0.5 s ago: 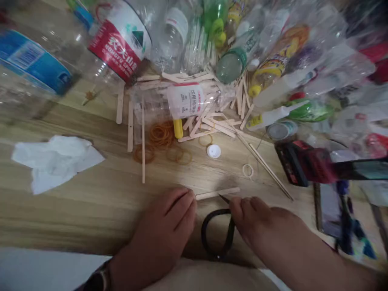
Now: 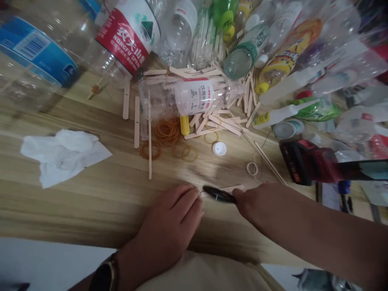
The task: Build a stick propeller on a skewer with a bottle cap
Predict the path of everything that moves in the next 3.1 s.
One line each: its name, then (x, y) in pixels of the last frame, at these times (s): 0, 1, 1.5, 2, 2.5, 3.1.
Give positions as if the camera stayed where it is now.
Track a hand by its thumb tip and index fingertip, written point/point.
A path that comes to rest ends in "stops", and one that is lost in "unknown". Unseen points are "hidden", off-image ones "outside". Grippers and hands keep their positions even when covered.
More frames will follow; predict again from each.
black scissors: (229, 198) (236, 193) (240, 190) (237, 189) stops
left hand: (201, 210)/(202, 202) (213, 223)/(218, 203) (209, 218)/(216, 200) stops

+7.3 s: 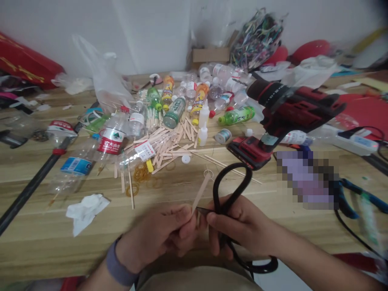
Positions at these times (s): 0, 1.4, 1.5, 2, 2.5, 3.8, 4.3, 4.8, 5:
black scissors: (226, 220) (233, 200) (231, 192) (233, 194) (231, 194) (231, 206) (228, 209) (228, 199) (227, 194)
wooden popsicle stick: (199, 196) (207, 171) (210, 175) (212, 176) (209, 175) (202, 175) (202, 176) (202, 179) (202, 173)
left hand: (191, 207)/(180, 239) (201, 177)/(192, 206) (204, 181)/(192, 208) (206, 181)/(194, 210) (205, 180)/(193, 208) (192, 188)/(196, 194) (192, 190)/(198, 196) (194, 190)/(199, 190) (194, 186)/(198, 186)
right hand: (202, 215)/(200, 242) (215, 189)/(209, 197) (210, 190)/(211, 211) (212, 192)/(212, 211) (212, 192)/(213, 211) (208, 194)/(201, 189) (208, 195)/(201, 189) (209, 193)/(205, 205) (210, 187)/(206, 202)

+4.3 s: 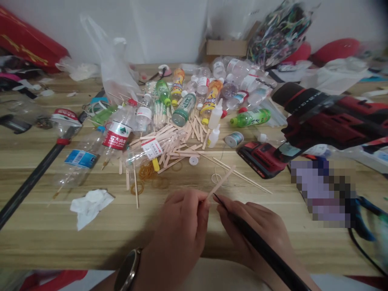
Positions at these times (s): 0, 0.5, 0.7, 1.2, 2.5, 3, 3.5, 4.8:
black scissors: (246, 228) (246, 216) (244, 210) (240, 207) (236, 203) (232, 205) (232, 216) (239, 213)
wooden popsicle stick: (216, 187) (217, 190) (217, 184) (219, 183) (216, 180) (213, 179) (204, 177) (212, 191)
left hand: (206, 201)/(210, 207) (209, 203)/(212, 201) (209, 198)/(212, 197) (204, 201)/(211, 204) (203, 197)/(210, 190) (199, 190)/(207, 174) (192, 191)/(198, 200) (201, 208)/(207, 194)
right hand: (223, 209)/(214, 200) (225, 208)/(217, 218) (226, 200)/(218, 213) (223, 200)/(218, 220) (218, 193)/(212, 207) (213, 184)/(206, 206) (216, 205)/(206, 195) (218, 208)/(214, 221)

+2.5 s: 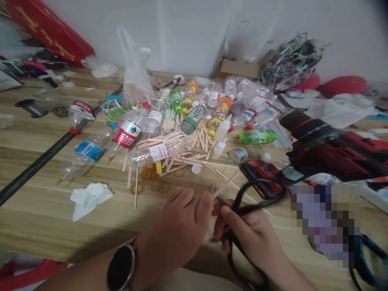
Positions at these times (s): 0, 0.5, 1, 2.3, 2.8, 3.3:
black scissors: (235, 218) (232, 219) (231, 230) (239, 229) (221, 233) (225, 215)
wooden popsicle stick: (219, 192) (216, 190) (208, 186) (215, 202) (211, 196) (208, 190)
left hand: (205, 207)/(211, 200) (201, 198)/(211, 184) (195, 199)/(199, 209) (202, 216)/(209, 204) unknown
right hand: (219, 205)/(210, 218) (216, 195)/(205, 216) (217, 216)/(208, 205) (218, 219)/(212, 232) (218, 215)/(209, 203) (208, 207)/(201, 213)

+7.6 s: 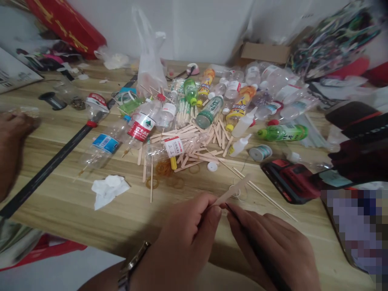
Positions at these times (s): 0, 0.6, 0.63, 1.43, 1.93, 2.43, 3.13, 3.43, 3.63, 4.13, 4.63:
black scissors: (249, 241) (246, 242) (246, 242) (233, 230) (243, 224) (244, 216) (240, 219) (242, 223) (251, 228) (250, 235) (242, 237)
wooden popsicle stick: (227, 195) (224, 199) (225, 199) (223, 190) (227, 190) (225, 188) (223, 187) (225, 184) (225, 186) (223, 192) (225, 193)
left hand: (220, 205)/(223, 225) (219, 208)/(223, 218) (219, 209)/(223, 216) (205, 212)/(215, 204) (211, 208)/(222, 193) (211, 205)/(218, 195) (209, 200)/(217, 187) (213, 198)/(227, 178) (201, 186)/(211, 168) (216, 201)/(221, 209) (217, 203)/(218, 209)
right hand: (234, 221)/(224, 206) (235, 222)/(225, 206) (236, 222)/(226, 206) (237, 212)/(222, 196) (223, 201)/(212, 221) (227, 204)/(217, 213) (222, 198)/(216, 218) (225, 195)/(216, 212) (231, 199)/(226, 221) (234, 216)/(225, 205) (236, 216)/(226, 202)

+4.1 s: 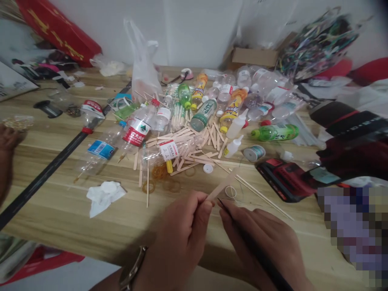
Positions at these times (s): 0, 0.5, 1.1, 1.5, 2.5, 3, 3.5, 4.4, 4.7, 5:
black scissors: (244, 234) (236, 237) (219, 230) (204, 212) (212, 211) stops
wooden popsicle stick: (215, 192) (217, 194) (177, 157) (190, 169) (189, 176) (188, 174) (189, 176) (207, 192) (214, 197) (220, 199)
long bamboo skewer: (236, 178) (236, 178) (236, 178) (236, 178) (226, 209) (229, 211) (231, 214) (241, 227) (271, 245) (258, 247)
left hand: (208, 202)/(214, 210) (210, 204)/(211, 210) (174, 171)/(178, 167) (184, 179)/(188, 177) (183, 187)/(189, 192) (180, 187)/(186, 193) (180, 189)/(186, 192) (196, 203)/(204, 195) (207, 217)/(211, 201) (206, 222)/(212, 203)
right hand: (226, 217)/(218, 205) (227, 216)/(219, 203) (217, 212)/(212, 206) (212, 215)/(209, 203) (248, 236)/(232, 210) (246, 234)/(233, 210) (248, 239)/(233, 212) (235, 225)/(227, 217) (227, 216)/(218, 209) (223, 214)/(218, 228)

